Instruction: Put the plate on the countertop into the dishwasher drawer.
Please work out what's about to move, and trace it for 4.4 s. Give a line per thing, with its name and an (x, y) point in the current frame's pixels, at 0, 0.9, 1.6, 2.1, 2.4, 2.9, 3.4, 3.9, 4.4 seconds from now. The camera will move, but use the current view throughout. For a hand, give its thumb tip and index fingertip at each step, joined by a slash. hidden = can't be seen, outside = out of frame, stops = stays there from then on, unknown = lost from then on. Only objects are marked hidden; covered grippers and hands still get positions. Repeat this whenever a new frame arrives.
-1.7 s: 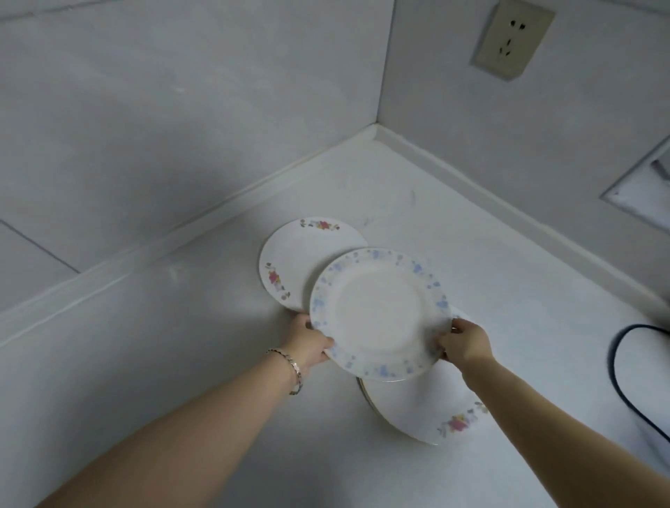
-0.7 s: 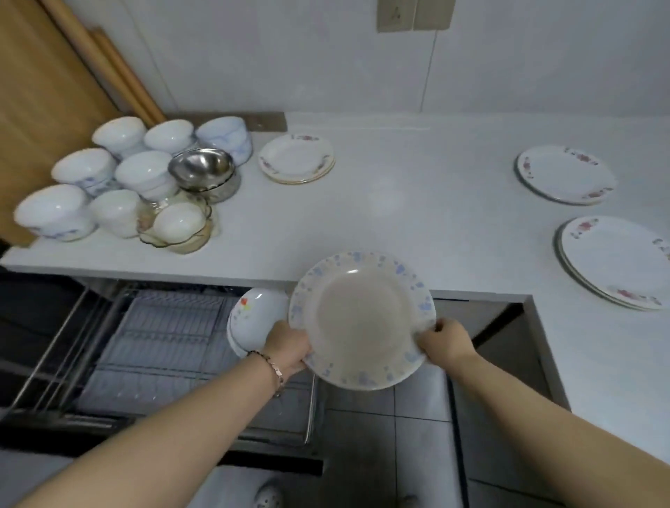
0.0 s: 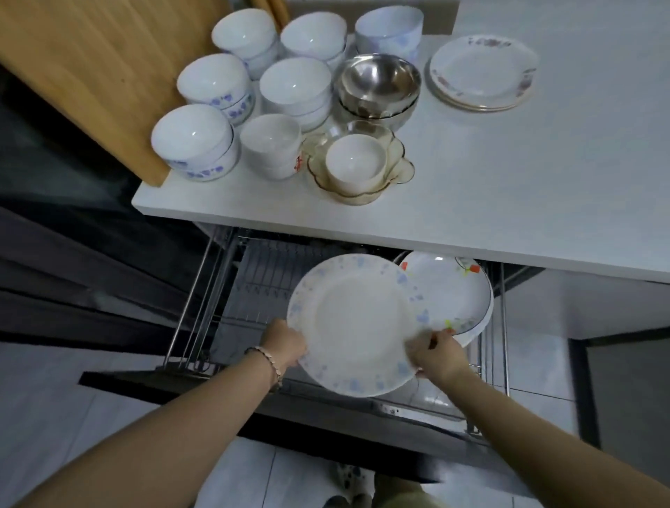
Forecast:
white plate with blue floral rim: (358, 325) (331, 299) (326, 280) stops
left hand: (298, 345)/(306, 336) (291, 311)/(291, 303) (317, 289)/(319, 290) (648, 324)/outside outside outside outside outside outside
right hand: (411, 341)/(414, 356) (363, 326)/(362, 327) (373, 320)/(380, 323) outside outside outside outside outside outside

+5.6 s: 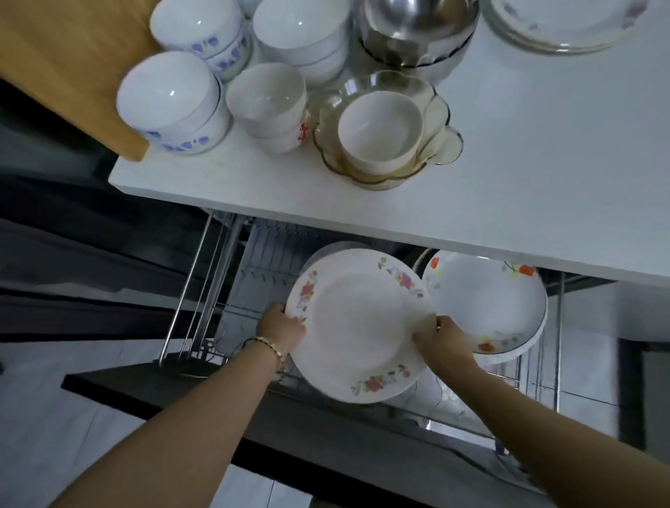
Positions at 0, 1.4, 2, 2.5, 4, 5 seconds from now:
stack of white plates with pink flowers: (360, 325) (347, 295) (330, 267) stops
left hand: (299, 325)/(297, 317) (309, 285)/(312, 277) (611, 316)/(636, 342) unknown
right hand: (419, 329)/(422, 330) (378, 326)/(374, 333) outside unknown

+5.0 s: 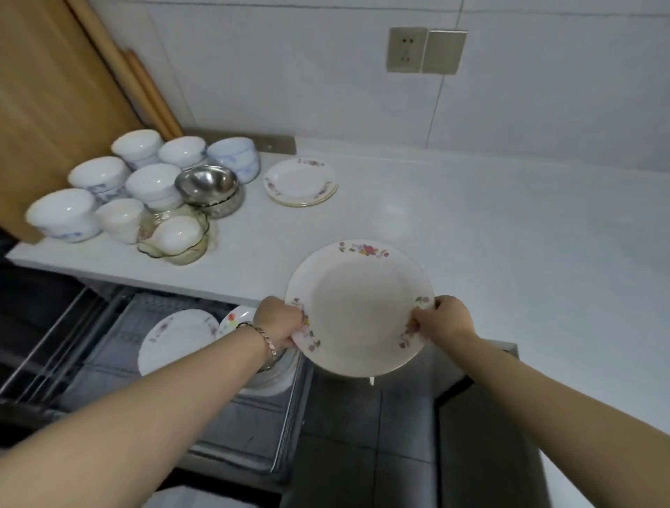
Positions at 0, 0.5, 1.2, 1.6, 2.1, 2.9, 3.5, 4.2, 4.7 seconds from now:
stack of white plates with pink flowers: (359, 308) (147, 357) (146, 346) (170, 347) (176, 344) (165, 330) stops
left hand: (297, 321)/(306, 319) (90, 369)/(101, 363) (109, 348)/(109, 355) (140, 344)/(141, 347) (146, 340)/(154, 335) (174, 314)/(170, 324) (337, 311)/(347, 311) (291, 198)/(294, 206) (283, 192)/(270, 195)
right hand: (418, 316)/(415, 322) (203, 362)/(191, 372) (174, 358)/(176, 359) (184, 369)/(194, 361) (201, 369)/(205, 359) (217, 349)/(230, 348) (442, 349)/(441, 339) (372, 207)/(370, 210) (336, 181)/(346, 181)

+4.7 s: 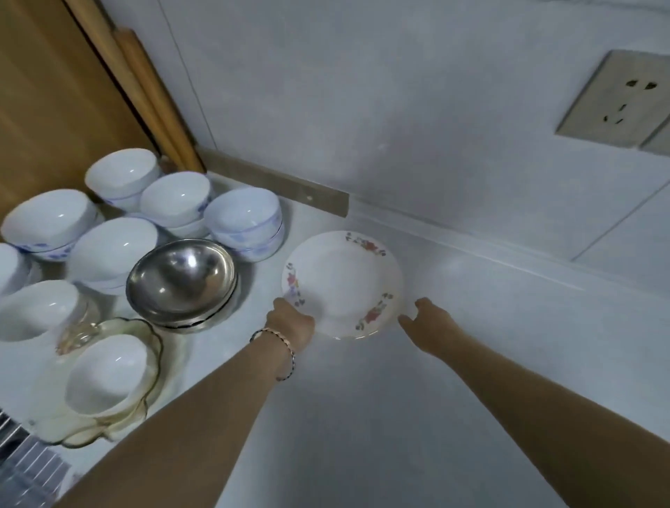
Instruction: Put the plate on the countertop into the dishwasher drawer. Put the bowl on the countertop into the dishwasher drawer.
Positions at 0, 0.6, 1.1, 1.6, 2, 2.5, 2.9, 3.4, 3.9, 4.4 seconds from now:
stack of gold-rimmed plates with pink flowers: (342, 284) (345, 297) (300, 405) outside outside outside outside (112, 495) (118, 483) (78, 485)
left hand: (304, 319)/(284, 309) (297, 329)/(293, 316) (205, 496)/(196, 474) outside outside outside outside (51, 484)/(63, 473) (53, 486)/(75, 458) (51, 386)/(78, 373)
right hand: (401, 313)/(417, 305) (395, 305)/(393, 303) (377, 458)/(388, 446) outside outside outside outside outside outside (59, 448)/(63, 474)

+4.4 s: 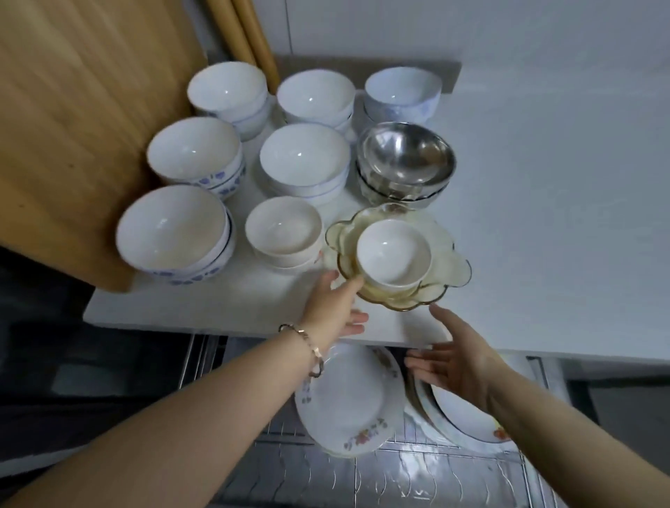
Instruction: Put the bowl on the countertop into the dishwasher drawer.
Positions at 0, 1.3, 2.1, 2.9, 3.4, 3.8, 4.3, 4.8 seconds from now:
amber glass dish holding a small white bowl: (394, 256) (255, 395) (258, 354) stops
stack of white bowls with blue flowers: (175, 234) (175, 234) (175, 234) (175, 234) (189, 315) (385, 477) outside (492, 502)
left hand: (363, 276)/(352, 272) (176, 417)/(173, 383) (170, 405)/(179, 401) (134, 254)/(132, 250) (145, 324)/(145, 297) (335, 491)/(347, 440) outside/(464, 466) (474, 505)/(459, 459)
right hand: (421, 310)/(414, 340) (257, 442)/(275, 412) (271, 379)/(270, 376) (175, 254)/(203, 267) (218, 341)/(220, 293) outside/(427, 444) outside/(531, 478) (551, 502)/(542, 484)

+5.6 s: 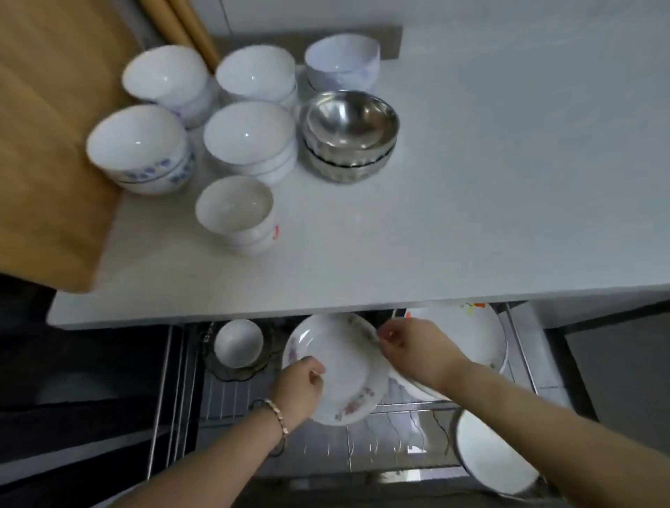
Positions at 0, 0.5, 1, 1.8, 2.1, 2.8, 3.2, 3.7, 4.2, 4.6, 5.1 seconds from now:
stack of small white bowls with red mark: (238, 213) (247, 215) (329, 397) (369, 461) (360, 458) stops
stack of white bowls with blue flowers: (250, 141) (250, 141) (250, 141) (250, 141) (250, 141) (250, 141) (250, 141) (250, 141) (251, 141) (254, 213) (438, 427)
left hand: (316, 376)/(324, 374) (170, 351)/(185, 343) (299, 409)/(305, 363) (298, 440)/(309, 441) (306, 446)/(309, 441) (298, 441)/(302, 438) (297, 442)/(302, 438) (274, 334)/(282, 325) (214, 217)/(215, 206) (222, 203)/(223, 200) (382, 411)/(399, 368)
right hand: (382, 338)/(380, 344) (255, 238)/(266, 225) (357, 404)/(343, 363) (388, 453)/(379, 425) (383, 448)/(374, 421) (384, 449)/(379, 437) (384, 447)/(383, 438) (337, 362)/(335, 352) (259, 158)/(269, 166) (296, 236)/(297, 217) (460, 393)/(439, 364)

